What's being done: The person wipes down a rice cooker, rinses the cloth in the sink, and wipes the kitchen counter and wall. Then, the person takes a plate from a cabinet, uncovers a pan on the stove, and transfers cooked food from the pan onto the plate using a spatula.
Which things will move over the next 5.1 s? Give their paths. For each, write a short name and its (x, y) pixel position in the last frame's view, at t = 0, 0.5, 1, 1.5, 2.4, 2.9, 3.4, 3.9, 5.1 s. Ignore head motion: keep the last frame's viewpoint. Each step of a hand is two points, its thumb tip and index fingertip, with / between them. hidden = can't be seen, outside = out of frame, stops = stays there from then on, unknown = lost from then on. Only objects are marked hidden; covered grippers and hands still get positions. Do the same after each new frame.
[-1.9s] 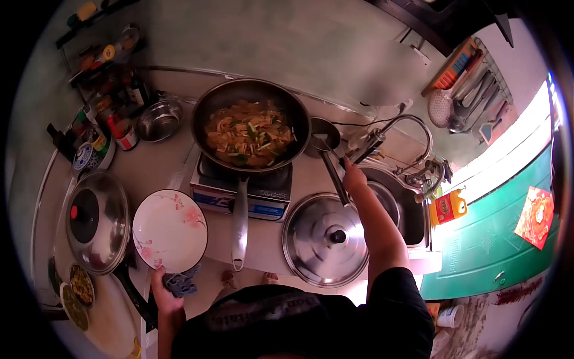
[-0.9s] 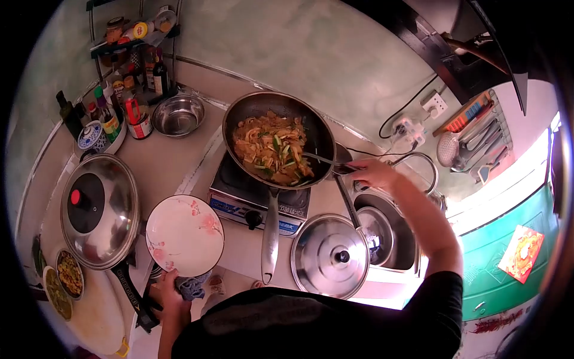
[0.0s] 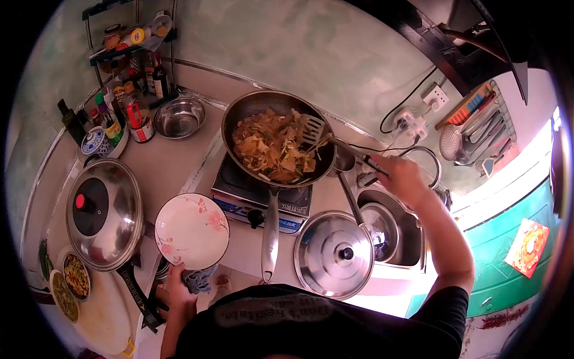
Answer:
white plate with pink flowers: (192, 232) (193, 234) (199, 232) (199, 234) (196, 234) (192, 229) (194, 226) (192, 219) (247, 133)
grey cleaning cloth: (199, 279) (199, 280) (202, 281) (203, 282) (200, 281) (196, 280) (196, 276) (192, 272) (236, 176)
slotted metal spatula with black handle: (345, 147) (319, 174) (301, 175) (307, 170) (349, 157) (306, 173) (300, 173) (303, 167) (355, 102)
left hand: (200, 277)/(185, 260) (184, 268)/(183, 258) (187, 265)/(191, 254) (192, 271)/(192, 261) (189, 270)/(188, 259) (181, 262)/(184, 251) (180, 259)/(184, 250) (172, 252)/(181, 242) (226, 146)/(231, 146)
right hand: (381, 175)/(374, 154) (343, 190)/(337, 183) (317, 196)/(316, 198) (321, 201)/(319, 194) (384, 175)/(384, 162) (326, 197)/(321, 187) (317, 201)/(313, 190) (324, 200)/(320, 186) (407, 166)/(399, 146)

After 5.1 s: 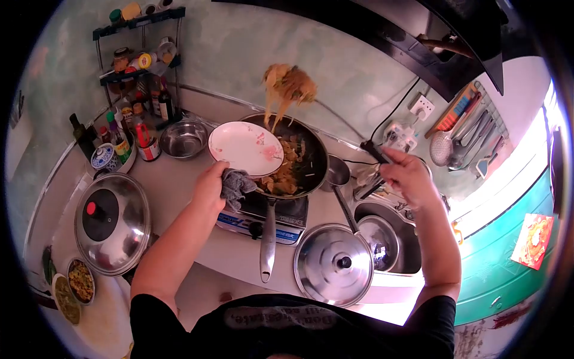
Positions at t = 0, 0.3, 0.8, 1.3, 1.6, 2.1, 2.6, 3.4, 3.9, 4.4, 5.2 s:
white plate with pink flowers: (246, 149) (253, 148) (245, 158) (254, 159) (269, 160) (248, 154) (224, 156) (203, 166) (213, 172) (223, 167) (254, 153)
grey cleaning cloth: (237, 187) (247, 186) (236, 201) (248, 207) (261, 211) (384, 281) hidden hidden hidden (383, 284) (383, 284)
slotted metal spatula with black handle: (339, 118) (310, 164) (318, 146) (305, 182) (305, 182) (305, 182) (306, 184) (303, 167) (298, 169) (309, 162) (307, 164)
left hand: (227, 161)/(232, 161) (237, 163)/(241, 161) (226, 174)/(233, 175) (239, 181)/(245, 180) (244, 178)/(258, 178) (228, 176)/(232, 171) (206, 182)/(210, 177) (186, 192)/(192, 189) (194, 195)/(201, 191) (206, 189)/(211, 186) (240, 168)/(245, 167)
right hand: (384, 167)/(377, 151) (352, 208)/(348, 181) (351, 192)/(349, 178) (290, 220)/(298, 189) (277, 230)/(281, 215) (390, 285)/(395, 282) (342, 213)/(347, 195) (324, 184)/(323, 170) (319, 190)/(319, 177) (334, 192)/(334, 178) (344, 206)/(341, 182)

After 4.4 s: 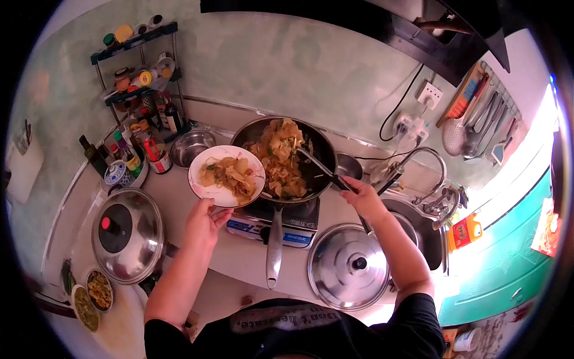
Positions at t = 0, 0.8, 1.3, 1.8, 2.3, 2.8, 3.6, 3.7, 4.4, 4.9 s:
white plate with pink flowers: (226, 177) (257, 160) (250, 163) (215, 167) (210, 175) (214, 178) (224, 173) (224, 173) (256, 155) (256, 156)
slotted metal spatula with black handle: (317, 162) (314, 166) (330, 150) (335, 183) (302, 181) (303, 182) (326, 162) (328, 160) (314, 160) (319, 137)
left hand: (211, 200)/(217, 196) (244, 176)/(249, 175) (236, 182)/(243, 180) (201, 190)/(208, 186) (196, 199)/(203, 194) (200, 201)/(206, 197) (210, 193)/(216, 191) (211, 191)/(217, 190) (245, 169)/(248, 169) (243, 172)/(249, 172)
right hand: (342, 193)/(341, 179) (350, 209)/(344, 184) (362, 188)/(360, 164) (368, 192)/(361, 183) (319, 201)/(321, 189) (324, 209)/(324, 194) (354, 195)/(351, 182) (357, 194)/(354, 179) (348, 200)/(342, 172) (363, 186)/(353, 160)

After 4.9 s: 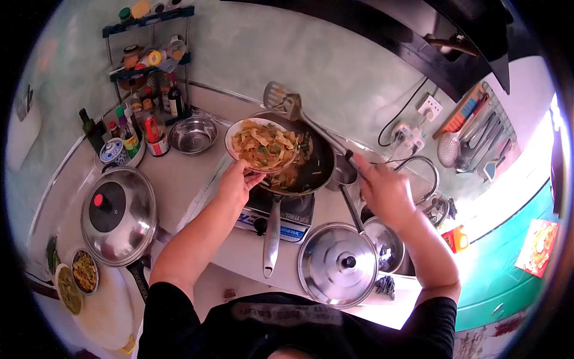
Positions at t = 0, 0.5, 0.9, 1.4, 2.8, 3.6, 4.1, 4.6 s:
white plate with pink flowers: (261, 145) (244, 140) (240, 146) (241, 151) (237, 153) (261, 149) (262, 143) (270, 107)
slotted metal spatula with black handle: (323, 134) (343, 174) (313, 168) (328, 154) (326, 159) (322, 146) (343, 157) (326, 181)
left hand: (247, 159)/(252, 161) (227, 157)/(232, 156) (222, 163)/(228, 162) (224, 166)/(229, 165) (222, 168)/(227, 166) (247, 164)/(251, 162) (243, 159)/(250, 158) (244, 119)/(250, 116)
right hand: (365, 182)/(359, 156) (370, 185)/(366, 177) (330, 188)/(330, 177) (345, 186)/(348, 174) (346, 190)/(346, 177) (363, 196)/(356, 172) (363, 193)/(365, 177) (345, 209)/(345, 197)

